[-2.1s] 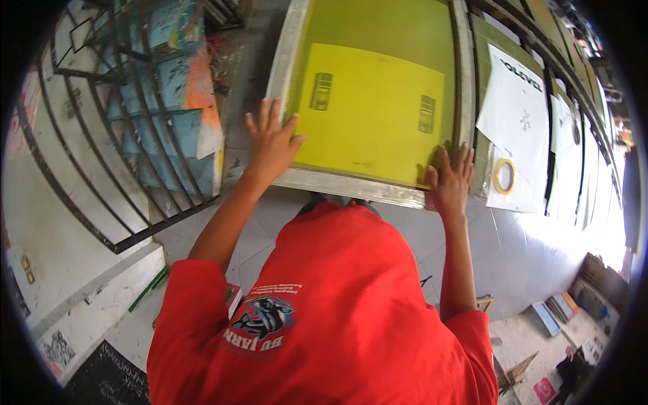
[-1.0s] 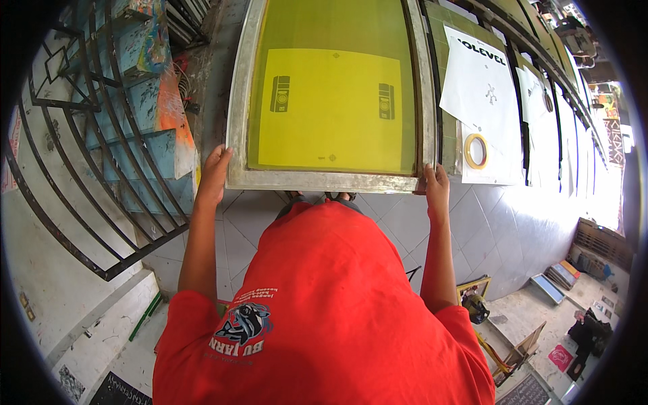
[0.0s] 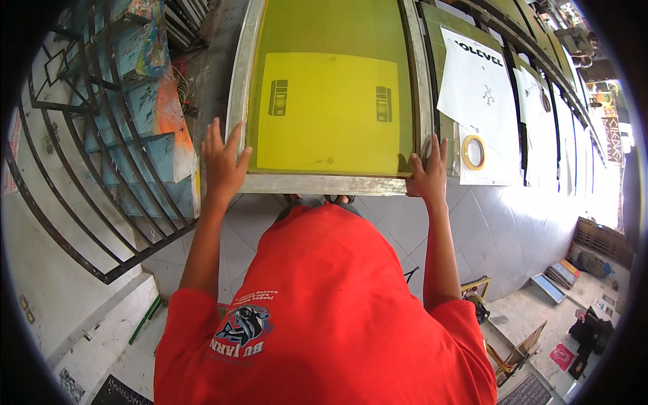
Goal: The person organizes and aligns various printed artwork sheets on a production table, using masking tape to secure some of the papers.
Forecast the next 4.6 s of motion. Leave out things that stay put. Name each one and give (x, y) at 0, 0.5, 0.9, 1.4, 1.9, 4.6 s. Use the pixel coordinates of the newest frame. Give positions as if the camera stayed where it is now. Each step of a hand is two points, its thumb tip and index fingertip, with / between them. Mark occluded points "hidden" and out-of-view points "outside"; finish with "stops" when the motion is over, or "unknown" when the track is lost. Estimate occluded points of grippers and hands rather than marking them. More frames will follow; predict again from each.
screen printing frame with yellow mesh: (330, 83) (330, 89) (330, 87) (325, 93) (326, 94) (36, 283)
left hand: (246, 149)/(238, 123) (259, 147)/(251, 126) (253, 141)/(243, 121) (231, 159)/(239, 156) (226, 160)/(234, 155) unknown
right hand: (414, 155)/(434, 135) (417, 165)/(438, 145) (421, 164)/(441, 148) (432, 177)/(425, 176) (435, 178)/(429, 173) unknown

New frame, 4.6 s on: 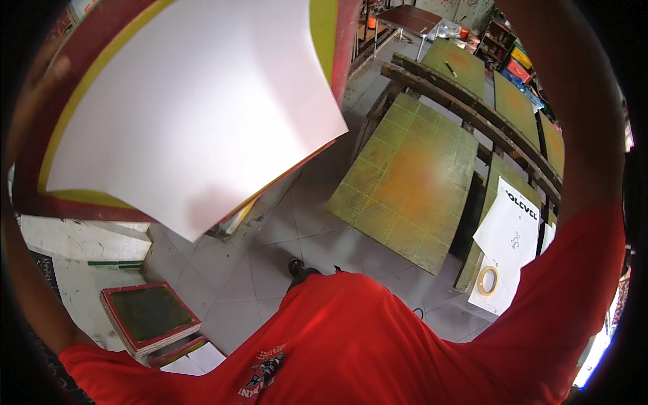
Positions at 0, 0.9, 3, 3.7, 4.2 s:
screen printing frame with yellow mesh: (192, 106) (259, 140) (377, 108) (377, 115) (371, 122)
left hand: (68, 62)/(86, 47) (245, 120)/(243, 125) (377, 110)/(368, 111) (381, 117)/(374, 123) (343, 124)/(339, 123)
right hand: outside (376, 185)/(381, 163) (302, 201)/(312, 204) (293, 198)/(304, 205) (284, 217)/(293, 225)

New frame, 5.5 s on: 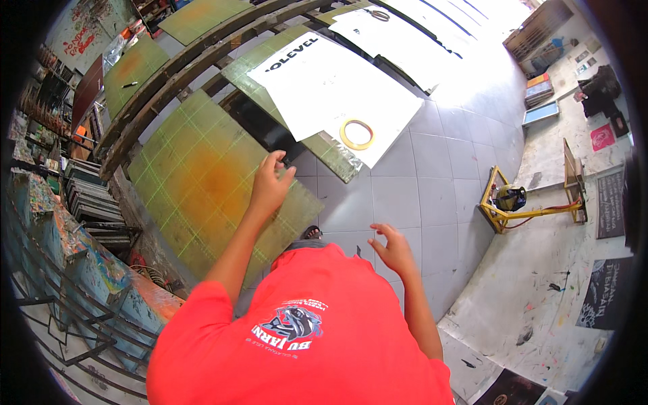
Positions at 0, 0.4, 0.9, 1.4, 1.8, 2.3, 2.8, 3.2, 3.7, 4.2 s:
roll of masking tape: (356, 134) (360, 133) (358, 131) (403, 97) (398, 95) (405, 86) (402, 92) (398, 95) (404, 90) (399, 92)
white sheet with dancing figure drawing: (319, 89) (324, 91) (323, 88) (332, 63) (325, 65) (312, 71) (295, 74) (301, 87) (309, 70) (256, 127)
left hand: (291, 171)/(282, 157) (304, 135)/(282, 124) (280, 130)/(277, 135) (260, 84)/(260, 93) (250, 100)/(253, 104) (235, 113)/(239, 115) (212, 136)/(217, 134) (216, 143)/(222, 143) (238, 109)/(232, 105) (207, 201)/(198, 199)
right hand: (369, 240)/(372, 227) (366, 167)/(370, 146) (373, 146)/(368, 140) (412, 112)/(407, 109) (409, 108)/(406, 104) (414, 99)/(412, 95) (412, 106)/(409, 102) (408, 110)/(406, 105) (412, 105)/(410, 100) (408, 109)/(406, 103)

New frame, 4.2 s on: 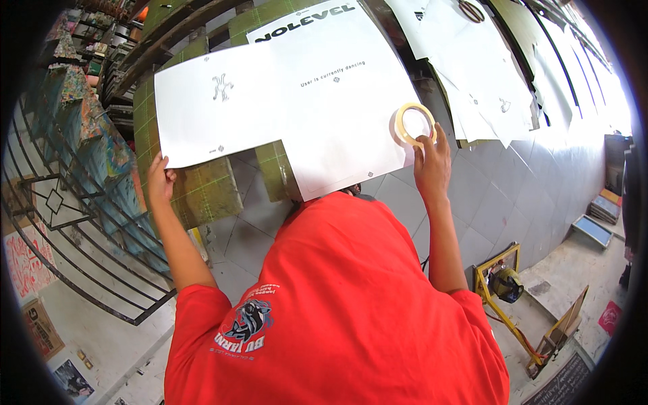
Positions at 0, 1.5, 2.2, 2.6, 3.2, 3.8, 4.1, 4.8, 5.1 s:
roll of masking tape: (415, 124) (448, 131) (458, 139) (454, 138) (452, 134) (438, 135) (408, 132) (361, 131) (361, 131)
white sheet with dancing figure drawing: (220, 104) (212, 122) stops
large white NOLEVEL sheet: (337, 93) (335, 91) (291, 44) (312, 35) (318, 79) stops
left hand: (167, 156)/(166, 148) (322, 172)/(323, 153) (207, 74)/(211, 73) (239, 95)/(241, 89) (306, 166)/(309, 159) (307, 167)/(309, 159) (306, 168)/(308, 159) (308, 170)/(305, 158) (333, 137)/(319, 121)
right hand: (418, 150)/(420, 142) (449, 151)/(451, 144) (457, 160)/(458, 152) (452, 160)/(454, 151) (452, 157)/(454, 148) (439, 157)/(439, 149) (410, 155)/(411, 147) (435, 147)/(446, 126) (498, 151)/(501, 136)

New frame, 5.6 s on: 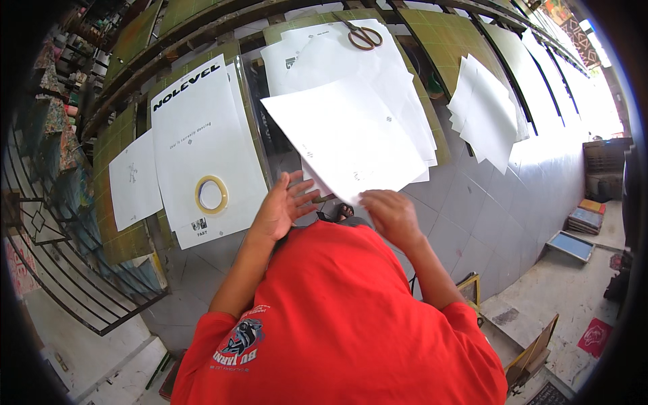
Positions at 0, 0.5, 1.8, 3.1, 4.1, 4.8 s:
white sheet with small cartoon outline: (344, 140) (282, 148) (273, 158) (261, 164) (195, 202) (225, 199)
left hand: (285, 173)/(300, 173) (255, 172)/(254, 164) (241, 185)/(246, 178) (238, 198)/(244, 191) (179, 241)/(177, 226) (232, 227)/(236, 218)
right hand: (371, 209)/(365, 201) (352, 199)/(352, 186) (334, 170)/(334, 165) (326, 166)/(320, 162) (246, 159)/(244, 167) (279, 162)/(272, 170)

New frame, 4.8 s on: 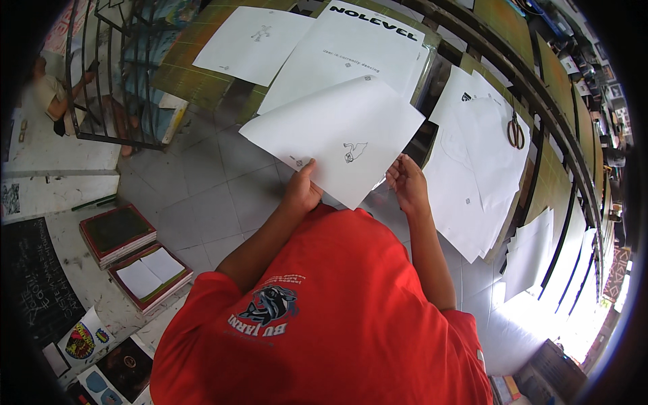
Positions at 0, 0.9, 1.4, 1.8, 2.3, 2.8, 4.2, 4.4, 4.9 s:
white sheet with small cartoon outline: (336, 137) (358, 156) (359, 162) (323, 124) (312, 141) (305, 131) (301, 148) (293, 155) (283, 157)
left hand: (312, 160)/(319, 155) (320, 183)/(330, 178) (274, 169)/(280, 158) (242, 145)/(255, 132) (243, 131)/(239, 124) (321, 199)/(339, 158) (254, 155)/(271, 149) stops
right hand: (406, 156)/(395, 155) (421, 175)/(417, 175) (429, 184)/(427, 181) (409, 170)/(405, 168) (372, 167)/(370, 168) (354, 154)/(351, 156) (290, 163)/(292, 158) (292, 167)/(294, 160) (296, 167)/(297, 168)

